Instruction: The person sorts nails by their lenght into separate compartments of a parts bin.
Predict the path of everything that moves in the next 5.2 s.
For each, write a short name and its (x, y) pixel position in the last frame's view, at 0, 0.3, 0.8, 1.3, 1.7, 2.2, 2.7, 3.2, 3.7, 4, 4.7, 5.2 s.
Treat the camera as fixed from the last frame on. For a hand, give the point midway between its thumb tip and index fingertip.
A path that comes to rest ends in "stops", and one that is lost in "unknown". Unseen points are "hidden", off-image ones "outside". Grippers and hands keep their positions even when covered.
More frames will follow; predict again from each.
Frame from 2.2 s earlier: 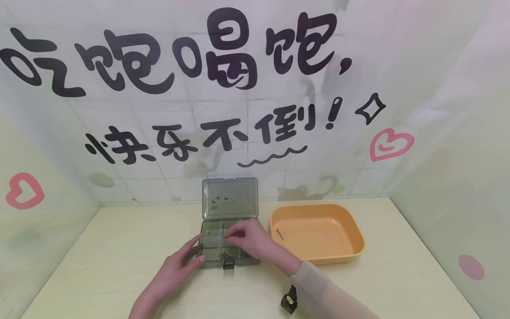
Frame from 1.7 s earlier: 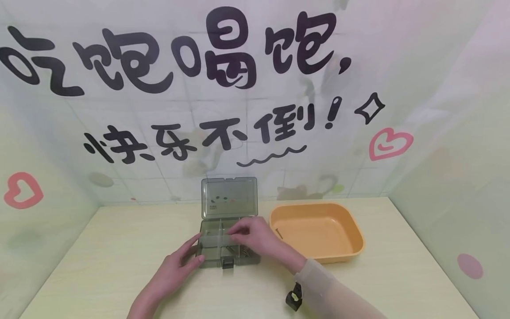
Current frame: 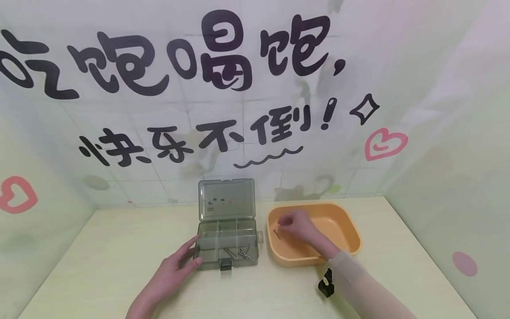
small dark metal nail: (277, 234) (277, 234) (277, 234) (276, 233) (277, 231) (283, 225) (280, 220) (271, 221) (255, 224) (249, 228) (230, 234) (223, 236)
right hand: (272, 227) (271, 230) (270, 233) (270, 232) (271, 232) (276, 228) (273, 221) (263, 223) (249, 227) (243, 229) (224, 235) (218, 238)

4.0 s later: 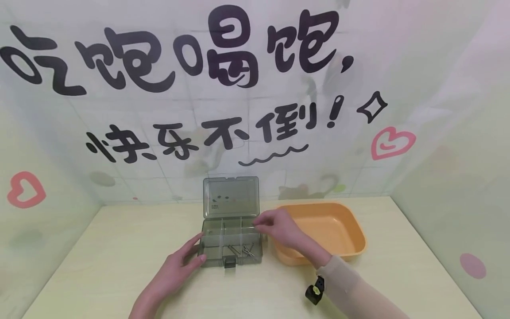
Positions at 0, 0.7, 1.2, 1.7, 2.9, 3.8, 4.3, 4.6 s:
small dark metal nail: (253, 226) (234, 232) (228, 234) hidden hidden hidden hidden hidden
right hand: (247, 227) (228, 233) (223, 235) (227, 235) (253, 208) (249, 188) stops

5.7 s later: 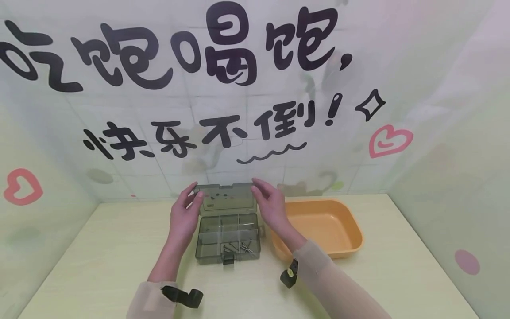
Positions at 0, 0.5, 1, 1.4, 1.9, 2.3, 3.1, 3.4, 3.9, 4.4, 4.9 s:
translucent gray parts box with hinged lid: (228, 223) (228, 228) (228, 234) (228, 236) (228, 237) (228, 236) (230, 231) stops
left hand: (192, 187) (196, 193) (197, 204) (201, 221) (201, 234) (202, 243) (205, 244) stops
right hand: (245, 183) (243, 189) (239, 207) (234, 224) (231, 234) (232, 242) (234, 240) (232, 243) (224, 248) (221, 247) (221, 242)

